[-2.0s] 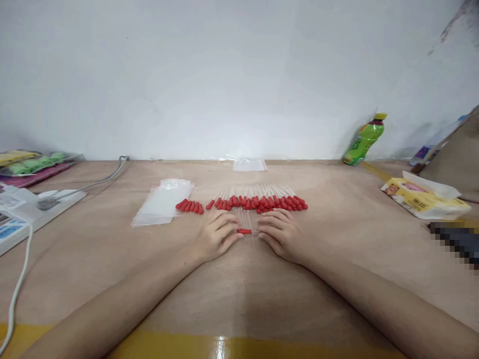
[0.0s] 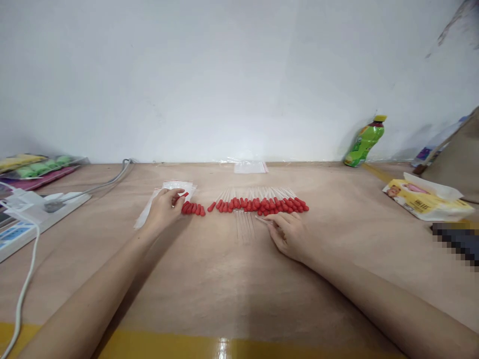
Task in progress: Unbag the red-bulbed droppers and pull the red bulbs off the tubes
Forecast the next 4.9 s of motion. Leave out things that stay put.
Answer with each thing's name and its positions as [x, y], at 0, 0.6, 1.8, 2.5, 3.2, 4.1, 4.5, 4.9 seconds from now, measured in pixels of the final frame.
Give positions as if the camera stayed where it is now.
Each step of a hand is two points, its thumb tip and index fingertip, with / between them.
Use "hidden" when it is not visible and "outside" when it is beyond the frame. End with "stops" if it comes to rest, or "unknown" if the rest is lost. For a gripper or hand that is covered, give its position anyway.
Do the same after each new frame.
red rubber bulb: [184, 194] [180, 204] hidden hidden hidden hidden hidden hidden
red rubber bulb: [212, 206] [212, 206] [234, 222] [247, 239] [249, 244] [242, 244] [195, 195] [188, 200]
clear dropper tube: [220, 196] [220, 196] [252, 222] [255, 239] [255, 244] [256, 243] [261, 221] [259, 224]
left hand: [183, 198]/[185, 192] [189, 203]/[186, 202] [228, 225]/[229, 222] [252, 242]/[255, 236] [250, 245]/[253, 242] [238, 241]/[244, 239] [195, 200]/[200, 195] [191, 203]/[186, 199]
right hand: [272, 226]/[264, 221] [256, 234]/[257, 228] [270, 226]/[271, 204] [259, 244]/[256, 239] [261, 247]/[258, 246] [274, 247]/[260, 242] [267, 227]/[259, 218] [262, 227]/[257, 226]

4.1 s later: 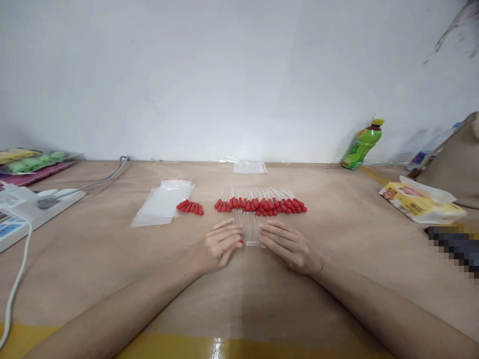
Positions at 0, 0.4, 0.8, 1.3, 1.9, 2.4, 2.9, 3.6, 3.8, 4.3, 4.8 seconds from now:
red rubber bulb: [239, 244] [194, 195] [186, 199] [182, 204] hidden hidden hidden hidden hidden hidden hidden
clear dropper tube: [254, 243] [259, 222] [257, 224] hidden hidden hidden hidden hidden hidden hidden hidden
red rubber bulb: hidden [217, 205] [217, 205] [217, 205] [218, 202] [235, 220] [243, 231] [248, 237] [247, 237] [244, 239] [242, 243]
clear dropper tube: hidden hidden hidden hidden [224, 194] [252, 220] [254, 232] [252, 236] [252, 236] [250, 239] [251, 242]
left hand: [236, 241]/[242, 239] [193, 199]/[198, 194] [189, 203]/[184, 198] [192, 204]/[188, 203] [218, 202]/[212, 206] [229, 223]/[229, 220] [246, 237]/[251, 221] [250, 239]/[254, 234] [249, 240]/[253, 237] [244, 242]/[249, 239] [243, 246]/[248, 242]
right hand: [272, 247]/[259, 242] [266, 227]/[257, 218] [260, 228]/[255, 226] [246, 249]/[249, 230] [254, 244]/[255, 229] [265, 231]/[259, 210] [260, 235]/[254, 230] [257, 238]/[250, 236] [257, 240]/[252, 240] [258, 241]/[254, 244] [262, 245]/[253, 243]

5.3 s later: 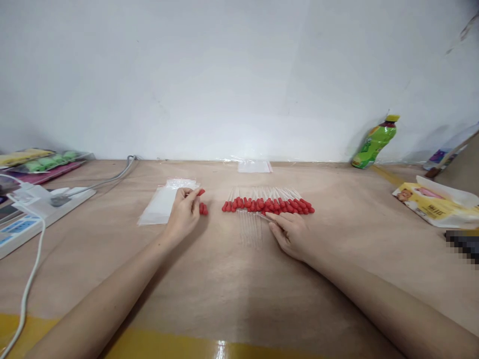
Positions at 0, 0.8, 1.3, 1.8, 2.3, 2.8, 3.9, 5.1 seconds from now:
red rubber bulb: [201, 192] [192, 203] hidden hidden hidden hidden hidden hidden
clear dropper tube: [263, 217] [258, 227] hidden hidden hidden hidden hidden hidden
red rubber bulb: [225, 207] [225, 207] [225, 207] [220, 200] [250, 230] [251, 231] [253, 239] [200, 195]
clear dropper tube: hidden [230, 195] [230, 195] [228, 191] [262, 228] [260, 232] [257, 239] [264, 217]
left hand: [199, 197]/[206, 191] [198, 204]/[197, 204] [224, 209]/[220, 207] [216, 203]/[216, 203] [241, 232]/[246, 230] [253, 240]/[258, 225] [253, 242]/[258, 239] [199, 197]/[198, 191]
right hand: [273, 224]/[265, 216] [256, 239]/[255, 230] [262, 234]/[260, 224] [273, 226]/[267, 218] [268, 236]/[263, 224] [267, 235]/[264, 232] [264, 243]/[258, 244] [272, 224]/[270, 224]

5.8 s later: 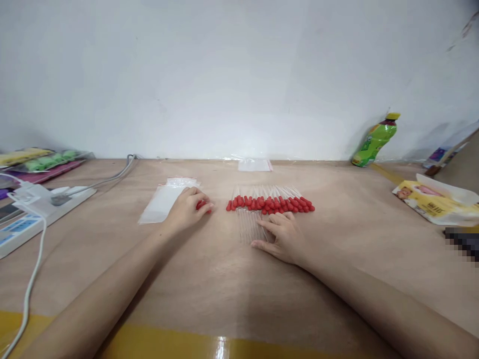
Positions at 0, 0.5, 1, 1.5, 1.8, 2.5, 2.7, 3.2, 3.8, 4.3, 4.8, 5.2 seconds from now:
red rubber bulb: [228, 206] [228, 204] [242, 225] [249, 230] [253, 233] [241, 224] [237, 222] [228, 215] [190, 196] [185, 202] hidden hidden
clear dropper tube: [234, 194] [233, 194] [258, 225] [257, 231] [257, 233] [255, 240] [255, 241] [276, 220] [273, 222] [270, 217] hidden hidden
left hand: [212, 204]/[210, 206] [228, 206]/[224, 205] [234, 225]/[237, 223] [253, 240]/[259, 223] [253, 235]/[259, 229] [251, 243]/[253, 242] [250, 243]/[252, 242] [227, 219]/[231, 216] [193, 200]/[190, 198] [191, 195]/[187, 198] [232, 201]/[229, 203] [245, 197]/[236, 201]
right hand: [254, 244]/[257, 226] [261, 236]/[262, 221] [264, 235]/[260, 213] [264, 234]/[258, 232] [261, 236]/[254, 228] [264, 244]/[258, 247] [265, 244]/[259, 244] [285, 226]/[278, 219] [283, 228]/[279, 230] [279, 221]/[277, 227] [263, 235]/[264, 226] [260, 245]/[263, 230]

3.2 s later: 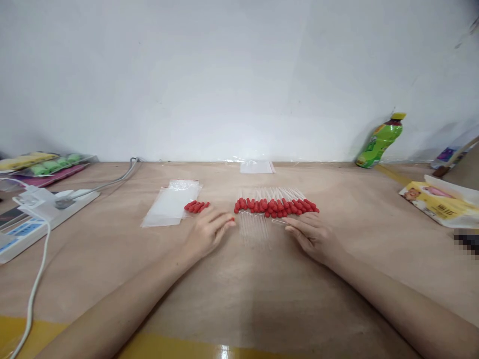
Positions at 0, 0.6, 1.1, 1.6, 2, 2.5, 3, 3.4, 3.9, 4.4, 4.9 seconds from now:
red rubber bulb: [232, 219] [193, 199] [187, 205] hidden hidden hidden hidden hidden hidden hidden hidden
red rubber bulb: hidden [236, 208] [236, 208] [236, 208] [237, 201] [234, 200] [247, 231] [251, 237] [258, 236] [258, 239] [258, 243]
clear dropper tube: hidden hidden hidden hidden hidden [240, 192] [262, 231] [265, 237] [262, 237] [262, 241] [263, 243]
left hand: [230, 222]/[234, 219] [196, 202]/[192, 200] [193, 197]/[190, 201] [235, 204]/[232, 205] [248, 199]/[239, 204] [240, 197]/[237, 204] [242, 233]/[243, 232] [253, 245]/[256, 226] [259, 242]/[263, 234] [259, 244]/[262, 241] [257, 244]/[259, 244]
right hand: [290, 229]/[282, 222] [287, 231]/[283, 233] [283, 224]/[281, 230] [266, 238]/[268, 229] [264, 248]/[267, 233] [269, 240]/[269, 227] [274, 237]/[268, 214] [272, 240]/[265, 235] [267, 241]/[260, 236] [269, 245]/[265, 247] [271, 247]/[265, 247]

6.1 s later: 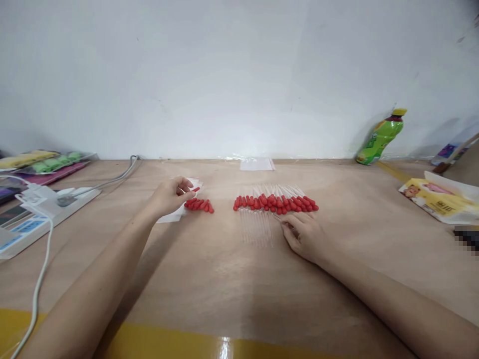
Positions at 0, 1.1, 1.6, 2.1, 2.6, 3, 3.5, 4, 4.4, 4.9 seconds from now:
red rubber bulb: hidden [237, 201] [242, 213] [253, 231] [257, 234] [257, 238] [242, 229] [211, 201] [214, 207] [216, 206]
clear dropper tube: hidden hidden [256, 204] [267, 232] [261, 234] [262, 238] [275, 228] [280, 221] [277, 228] hidden
left hand: [196, 193]/[192, 189] [241, 203]/[234, 204] [239, 216]/[237, 213] [251, 235]/[253, 227] [258, 239]/[262, 231] [257, 241]/[258, 238] [246, 235]/[248, 231] [214, 202]/[214, 197] [221, 208]/[217, 207] [234, 207]/[227, 205]
right hand: [288, 225]/[283, 227] [271, 245]/[270, 228] [278, 230]/[277, 208] [274, 234]/[269, 231] [267, 238]/[259, 232] [270, 241]/[265, 244] [287, 235]/[278, 233] [290, 227]/[287, 227] [281, 232]/[278, 230] [271, 242]/[270, 231]

